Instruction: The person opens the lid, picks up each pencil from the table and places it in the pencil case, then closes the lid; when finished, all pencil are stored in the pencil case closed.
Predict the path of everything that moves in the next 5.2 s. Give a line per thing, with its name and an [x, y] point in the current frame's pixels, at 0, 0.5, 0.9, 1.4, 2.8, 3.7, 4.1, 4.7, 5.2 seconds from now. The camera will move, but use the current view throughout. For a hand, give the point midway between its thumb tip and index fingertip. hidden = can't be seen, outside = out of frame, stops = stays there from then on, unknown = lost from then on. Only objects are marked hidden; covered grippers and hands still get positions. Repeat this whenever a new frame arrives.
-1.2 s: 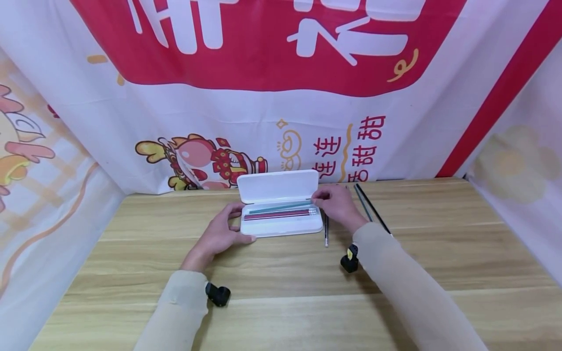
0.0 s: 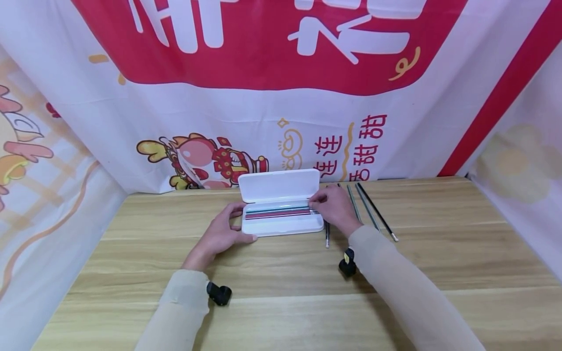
black pencil: [378, 212] [378, 212] [378, 212] [378, 212] [384, 215] [386, 217] [387, 216] [390, 214] [396, 207]
right hand: [305, 203] [323, 197] [349, 204] [376, 220] [390, 234] [390, 237] [391, 237] [392, 233] [392, 228]

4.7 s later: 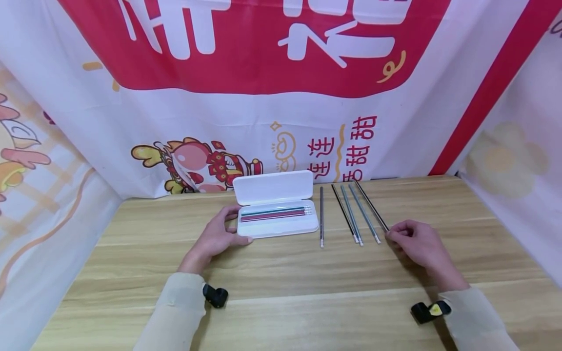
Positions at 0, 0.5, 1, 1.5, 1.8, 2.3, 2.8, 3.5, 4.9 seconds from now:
black pencil: [374, 210] [375, 202] [373, 197] [341, 195] [316, 199] [296, 206] [285, 205] [276, 206] [275, 207]
right hand: [385, 232] [384, 226] [384, 221] [364, 214] [345, 209] [325, 201] [313, 199] [304, 199] [303, 199]

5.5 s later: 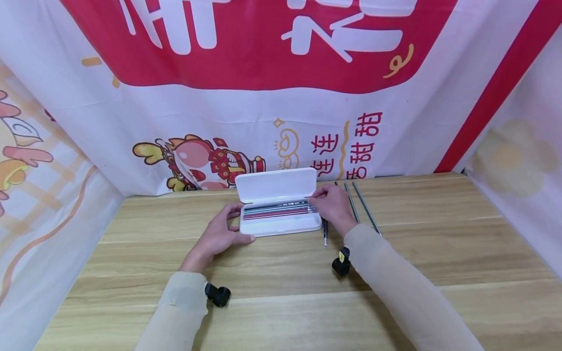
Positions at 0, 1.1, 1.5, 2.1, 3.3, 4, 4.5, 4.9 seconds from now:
right hand: [307, 198] [317, 195] [343, 200] [370, 220] [376, 232] stops

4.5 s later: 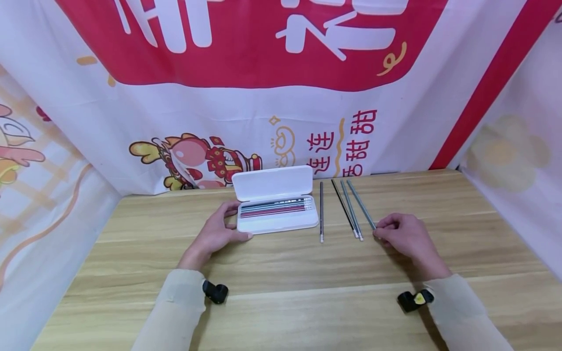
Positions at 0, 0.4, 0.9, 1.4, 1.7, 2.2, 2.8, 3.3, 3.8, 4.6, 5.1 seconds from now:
teal striped pencil: [364, 209] [366, 208] [367, 207] [373, 193] [377, 189] [355, 191] [308, 194] [287, 201] [277, 207] [275, 211] [274, 212]
right hand: [372, 231] [373, 231] [374, 229] [378, 216] [380, 210] [364, 214] [335, 207] [317, 201] [305, 202] [299, 207] [300, 206]

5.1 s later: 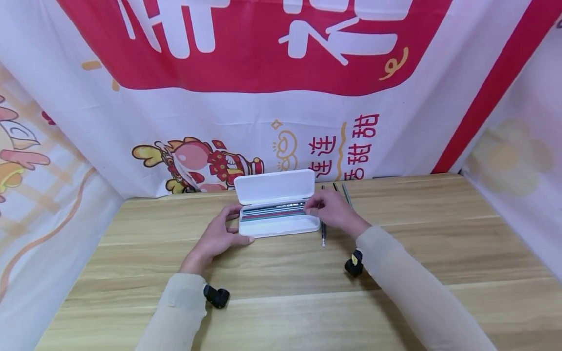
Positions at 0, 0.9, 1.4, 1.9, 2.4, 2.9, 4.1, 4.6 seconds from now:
teal striped pencil: [348, 198] [348, 198] [348, 198] [348, 198] [354, 214] [354, 213] [352, 214] [355, 208]
right hand: [302, 209] [333, 201] [349, 217] [358, 224] [356, 230] [354, 232] [357, 235] [359, 228]

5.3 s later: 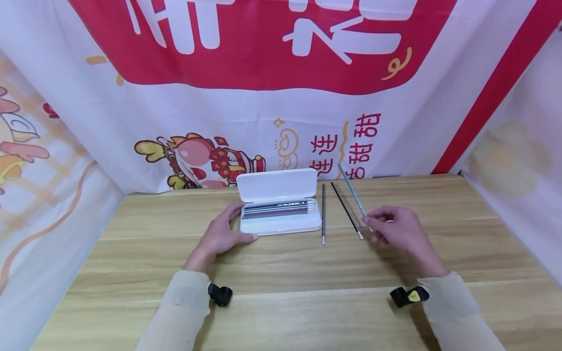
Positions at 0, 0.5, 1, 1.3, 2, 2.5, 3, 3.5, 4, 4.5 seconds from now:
teal striped pencil: [355, 196] [350, 189] [332, 194] [315, 198] [282, 209] [277, 212] stops
right hand: [360, 219] [358, 215] [350, 216] [339, 214] [310, 209] [304, 206] [299, 208] [299, 208] [304, 203] [322, 198]

